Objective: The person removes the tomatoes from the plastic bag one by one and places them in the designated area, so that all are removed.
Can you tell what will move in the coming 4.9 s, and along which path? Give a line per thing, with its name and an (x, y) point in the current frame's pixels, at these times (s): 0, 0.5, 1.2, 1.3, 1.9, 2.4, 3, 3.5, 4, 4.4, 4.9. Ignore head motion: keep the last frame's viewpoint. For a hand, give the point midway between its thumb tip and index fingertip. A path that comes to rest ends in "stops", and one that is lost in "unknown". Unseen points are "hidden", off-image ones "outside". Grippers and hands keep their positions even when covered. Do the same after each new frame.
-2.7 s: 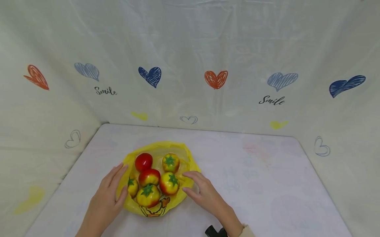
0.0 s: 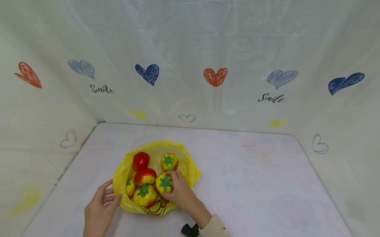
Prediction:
yellow-red tomato with green stem: (164, 183) (166, 184) (177, 182) (180, 181) (195, 174) (204, 170) (212, 168) (216, 166) (216, 163) stops
right hand: (161, 186) (161, 186) (173, 185) (175, 184) (191, 177) (201, 173) (210, 170) (214, 165) (214, 162) (214, 162) (218, 164)

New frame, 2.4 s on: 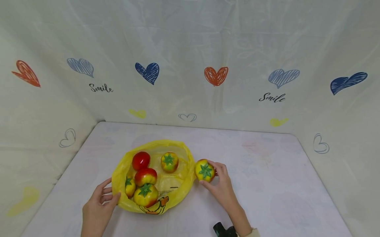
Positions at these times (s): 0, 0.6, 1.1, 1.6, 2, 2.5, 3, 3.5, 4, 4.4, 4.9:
yellow-red tomato with green stem: (205, 170) (212, 168) (216, 166) (216, 162) stops
right hand: (202, 173) (210, 170) (214, 165) (214, 162) (214, 162) (219, 164) (216, 178) (186, 188) (160, 192) (149, 192) (143, 195)

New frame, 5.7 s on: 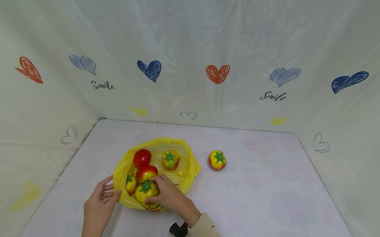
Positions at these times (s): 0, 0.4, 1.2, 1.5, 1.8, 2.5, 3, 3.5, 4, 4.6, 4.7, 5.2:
yellow-red tomato with green stem: (147, 192) (146, 192) (148, 190) (152, 185) (158, 180) (177, 170) (199, 164) (216, 162) (230, 161) (237, 162) stops
right hand: (143, 193) (143, 194) (145, 192) (149, 186) (155, 180) (176, 172) (199, 167) (217, 164) (232, 163) (239, 163) stops

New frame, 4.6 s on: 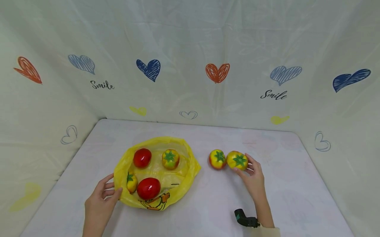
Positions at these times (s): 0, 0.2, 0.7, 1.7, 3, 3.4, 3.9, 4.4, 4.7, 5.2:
right hand: (239, 162) (240, 163) (241, 164) (240, 162) (233, 179) (211, 181) (177, 187) (155, 194) (149, 195) (144, 197)

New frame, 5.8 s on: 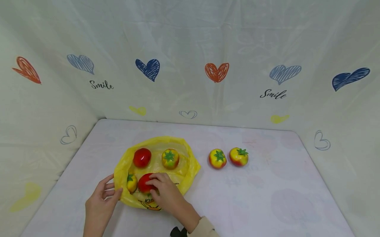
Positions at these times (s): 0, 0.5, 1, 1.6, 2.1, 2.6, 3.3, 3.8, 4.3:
red-yellow tomato with green stem: (148, 184) (149, 182) (148, 179) (148, 178) (149, 179) (153, 181) (161, 177) (172, 174) (185, 172)
right hand: (145, 189) (143, 186) (142, 183) (143, 182) (143, 182) (148, 184) (158, 178) (171, 175) (186, 173)

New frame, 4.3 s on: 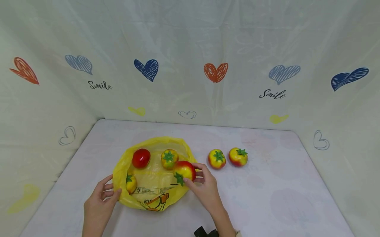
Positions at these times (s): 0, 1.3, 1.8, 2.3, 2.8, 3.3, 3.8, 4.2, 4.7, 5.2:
red-yellow tomato with green stem: (184, 172) (221, 174) (228, 175) (232, 176) stops
right hand: (185, 173) (225, 174) (232, 175) (237, 176) (240, 176) stops

